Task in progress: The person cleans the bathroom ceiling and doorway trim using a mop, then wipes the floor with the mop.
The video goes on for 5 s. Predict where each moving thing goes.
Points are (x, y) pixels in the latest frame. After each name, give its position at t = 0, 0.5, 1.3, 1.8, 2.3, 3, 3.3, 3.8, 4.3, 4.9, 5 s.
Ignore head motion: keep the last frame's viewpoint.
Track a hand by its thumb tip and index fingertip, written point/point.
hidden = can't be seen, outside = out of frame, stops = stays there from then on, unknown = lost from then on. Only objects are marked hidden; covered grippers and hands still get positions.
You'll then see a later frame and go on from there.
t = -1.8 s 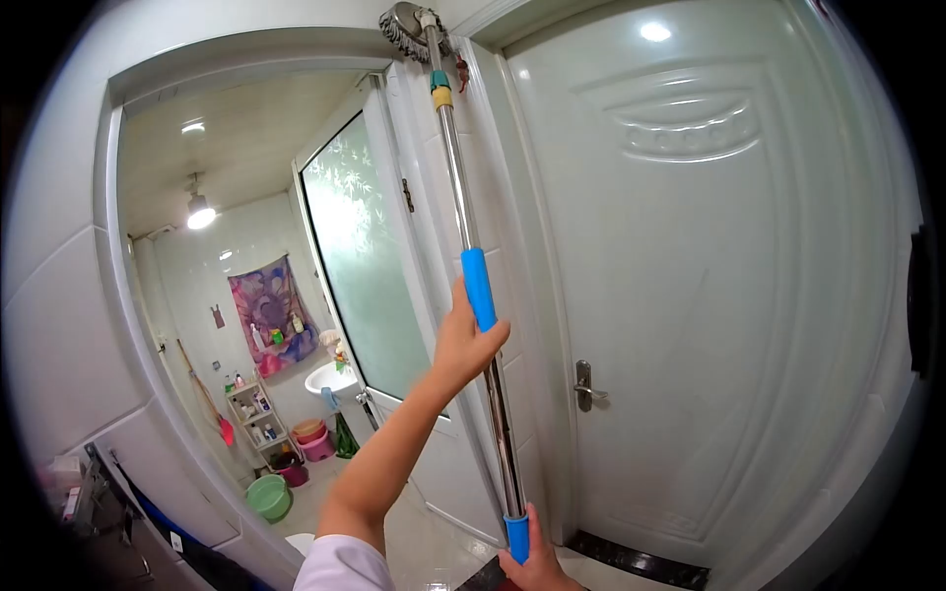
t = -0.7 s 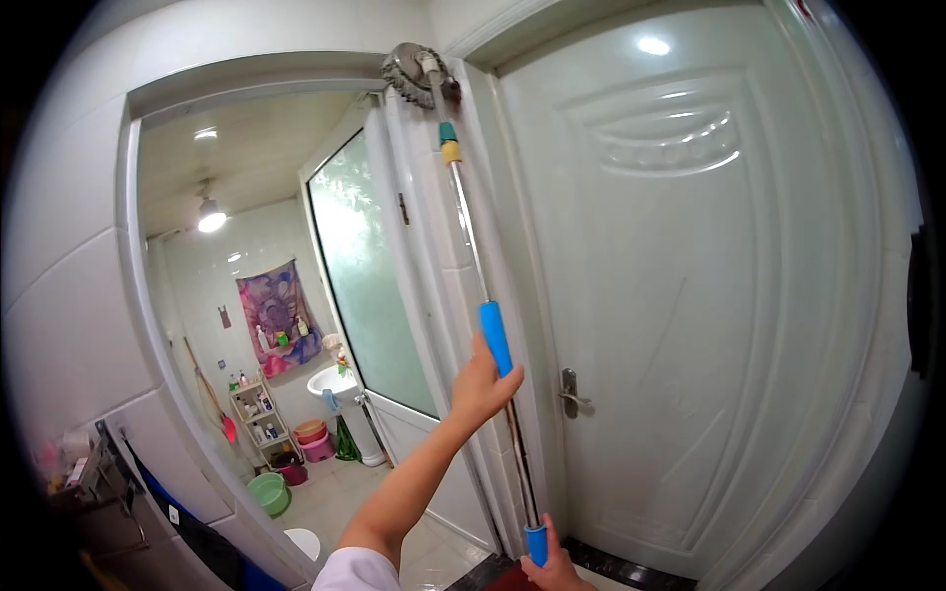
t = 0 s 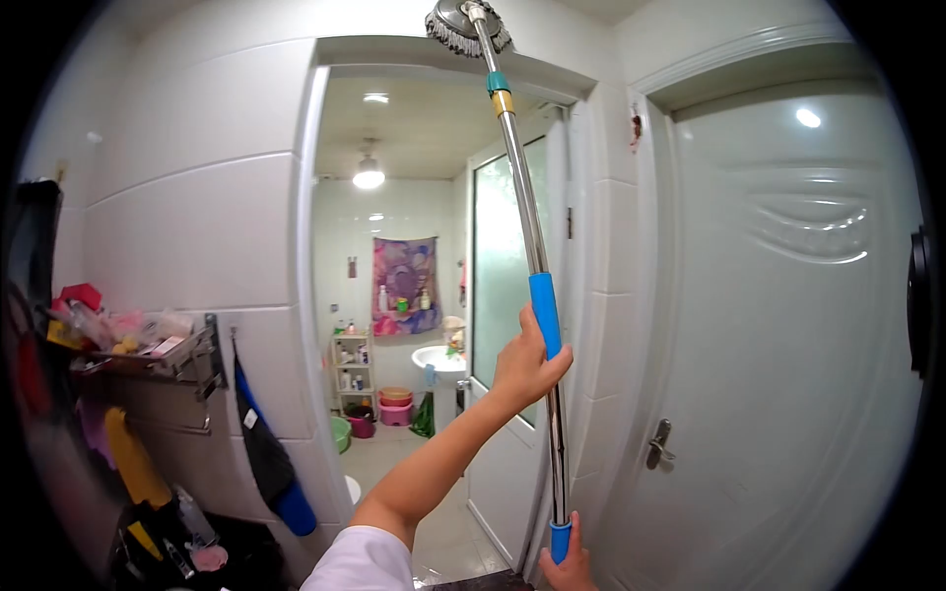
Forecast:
long-handled round mop with blue grips: (544, 306) (382, 247) (464, 190) (560, 257) (398, 254) (233, 264) (224, 254) (219, 283) (225, 260) (215, 205) (208, 176)
left hand: (564, 347)/(533, 306) (423, 271)/(393, 242) (483, 217)/(473, 221) (567, 294)/(538, 264) (412, 291)/(379, 266) (251, 287)/(234, 282) (240, 277)/(219, 270) (238, 312)/(211, 297) (253, 294)/(225, 285) (247, 240)/(220, 237) (242, 214)/(215, 214)
right hand: (546, 549)/(576, 512) (498, 544)/(526, 488) (532, 494)/(536, 458) (486, 529)/(506, 499) (411, 539)/(429, 507) (343, 518)/(352, 483) (327, 516)/(339, 484) (353, 582)/(336, 564) (402, 573)/(375, 571) (397, 549)/(363, 549) (385, 534)/(349, 533)

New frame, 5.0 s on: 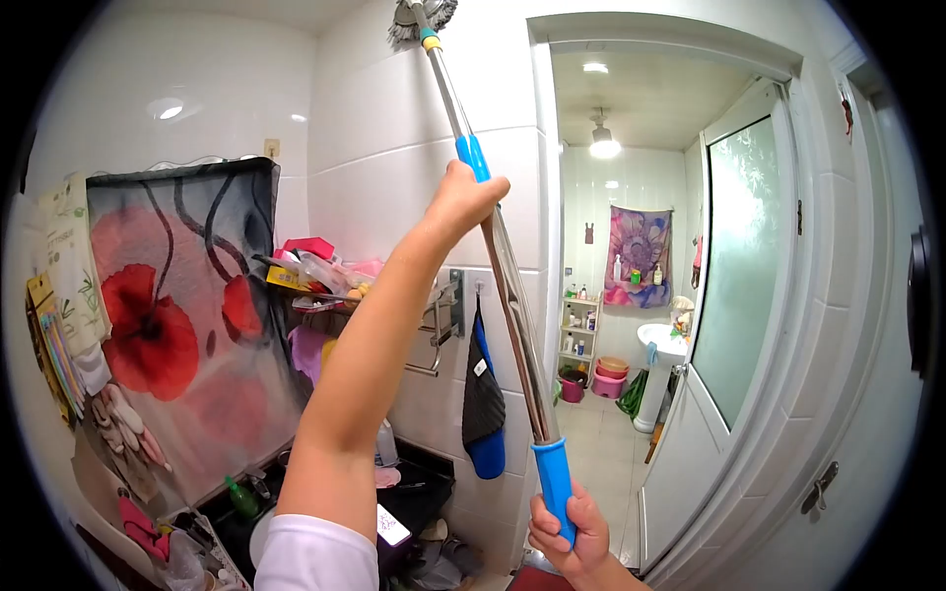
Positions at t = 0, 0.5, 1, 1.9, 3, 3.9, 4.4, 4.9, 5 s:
long-handled round mop with blue grips: (473, 157) (462, 165) (472, 170) (521, 250) (498, 183) (590, 237) (448, 238) (424, 303) (429, 308)
left hand: (506, 189)/(474, 186) (491, 199)/(463, 195) (500, 204)/(471, 198) (543, 286)/(507, 265) (524, 207)/(495, 203) (598, 277)/(566, 258) (470, 253)/(453, 253) (454, 309)/(444, 310) (459, 314)/(449, 316)
right hand: (582, 496)/(549, 488) (573, 495)/(540, 491) (577, 498)/(547, 494) (565, 534)/(536, 536) (582, 463)/(550, 464) (548, 543)/(511, 542) (548, 488)/(526, 494) (589, 491)/(578, 499) (596, 496)/(586, 503)

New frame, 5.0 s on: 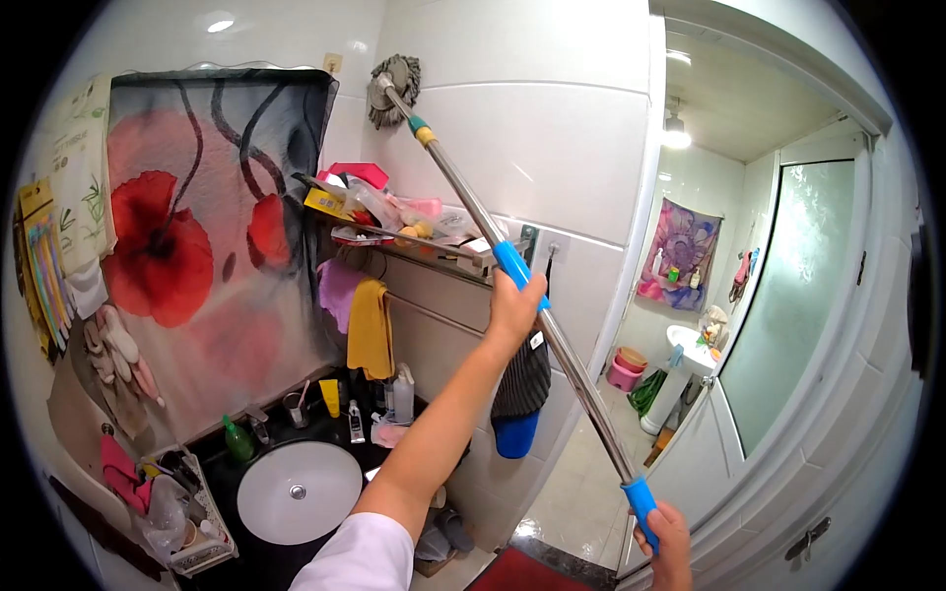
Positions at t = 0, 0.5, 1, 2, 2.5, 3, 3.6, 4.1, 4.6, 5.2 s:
long-handled round mop with blue grips: (513, 264) (647, 432) (654, 472) (620, 498) (665, 313) (627, 484) (626, 238) (625, 441) (644, 490) (708, 157)
left hand: (542, 279)/(528, 278) (677, 454)/(658, 434) (684, 481)/(665, 459) (644, 505)/(625, 475) (683, 344)/(656, 322) (648, 489)/(632, 465) (641, 259)/(602, 207) (643, 451)/(621, 414) (667, 509)/(643, 473) (718, 173)/(690, 165)
right hand: (654, 510)/(636, 513) outside outside outside (607, 557)/(589, 566) outside (607, 505)/(593, 519) outside outside (687, 524)/(663, 506)

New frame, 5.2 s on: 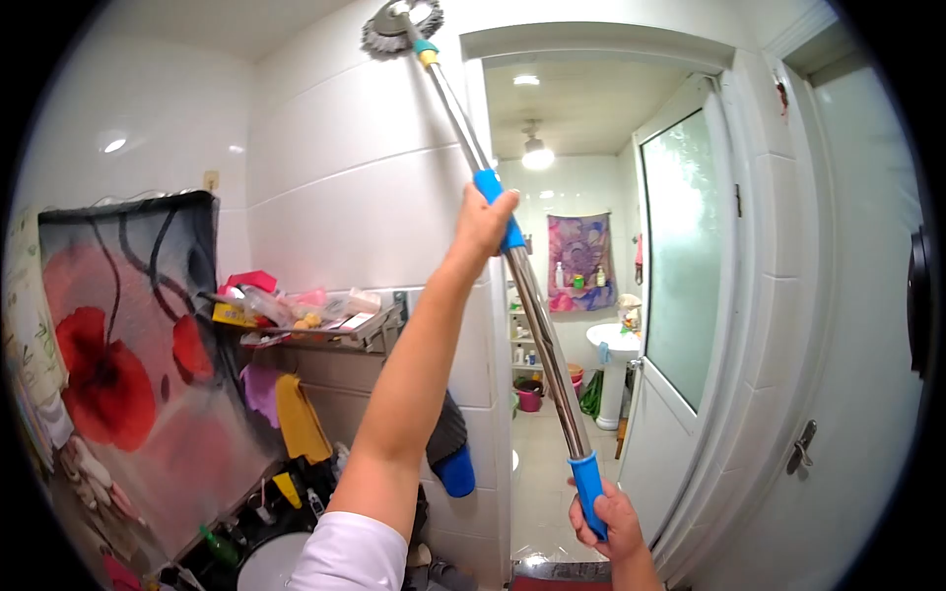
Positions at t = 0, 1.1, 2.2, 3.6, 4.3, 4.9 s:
long-handled round mop with blue grips: (491, 189) (536, 214) (159, 254) (197, 216) (221, 208) (232, 211)
left hand: (515, 195)/(493, 197) (579, 248)/(555, 254) (183, 329)/(163, 281) (221, 274)/(184, 236) (234, 267)/(204, 225) (252, 270)/(215, 232)
right hand: (603, 497)/(578, 488) (550, 555)/(585, 503) (205, 471)/(213, 416) (273, 409)/(270, 357) (261, 407)/(267, 352) (307, 403)/(304, 348)

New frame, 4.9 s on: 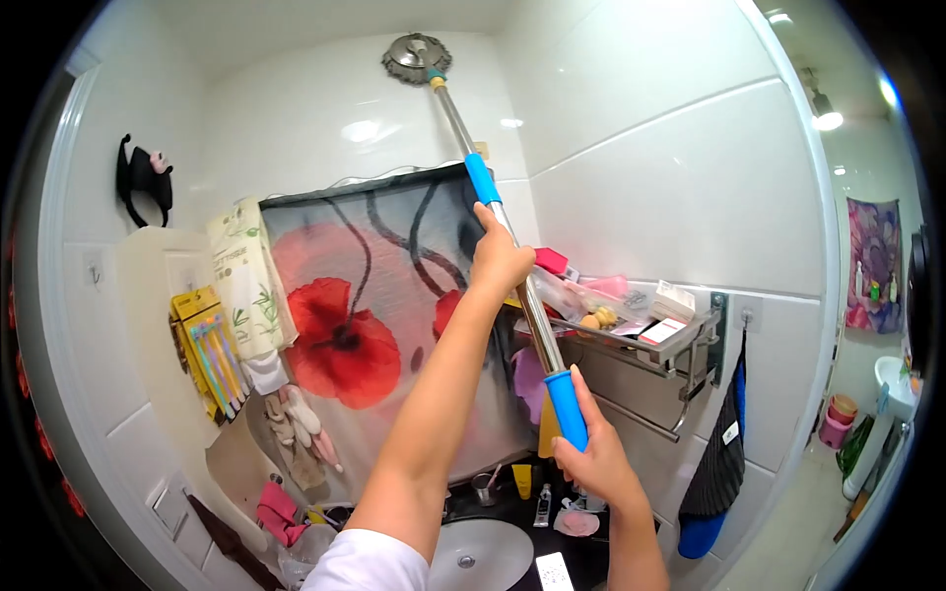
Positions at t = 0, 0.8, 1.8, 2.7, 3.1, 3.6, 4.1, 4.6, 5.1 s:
long-handled round mop with blue grips: (482, 179) (473, 168) (500, 137) (535, 212) (532, 202) (424, 268) (323, 263) (405, 230) (398, 245)
left hand: (522, 252)/(470, 206) (524, 231)/(462, 196) (557, 198)/(486, 167) (561, 286)/(516, 235) (554, 274)/(510, 224) (467, 350)/(418, 299) (376, 324)/(342, 287) (448, 300)/(398, 259) (429, 328)/(387, 277)
right hand: (561, 442)/(579, 368) (602, 432)/(604, 350) (662, 410)/(653, 317) (571, 484)/(596, 411) (565, 466)/(591, 393) (489, 533)/(510, 469) (452, 496)/(453, 441) (483, 478)/(497, 434) (439, 515)/(463, 460)

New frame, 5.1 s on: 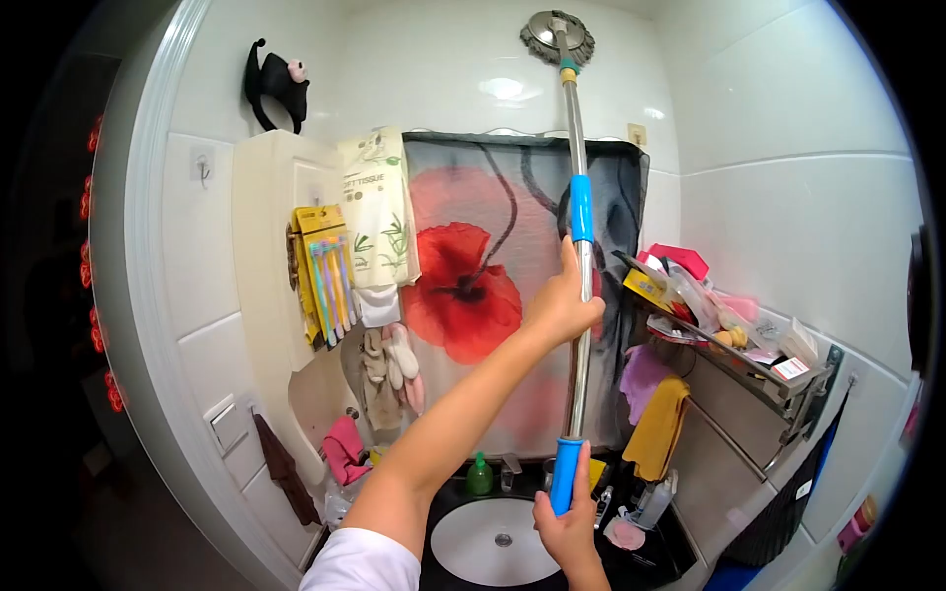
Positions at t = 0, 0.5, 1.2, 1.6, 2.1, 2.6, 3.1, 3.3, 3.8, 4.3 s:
long-handled round mop with blue grips: (581, 208) (430, 165) (479, 273) (581, 287) (579, 342) (502, 356) (450, 320) (484, 328) (587, 337) (642, 298)
left hand: (591, 303)/(556, 238) (477, 234)/(433, 198) (532, 349)/(501, 325) (606, 372)/(578, 338) (579, 424)/(566, 385) (512, 432)/(492, 393) (477, 389)/(455, 361) (513, 398)/(492, 375) (593, 409)/(578, 384) (634, 368)/(618, 338)
right hand: (541, 499)/(584, 448) (510, 438)/(527, 370) (562, 517)/(580, 478) (585, 528)/(605, 499) (521, 557)/(550, 533) (479, 555)/(504, 528) (487, 524)/(504, 498) (517, 528)/(534, 504) (553, 532)/(574, 510) (575, 499)/(599, 474)

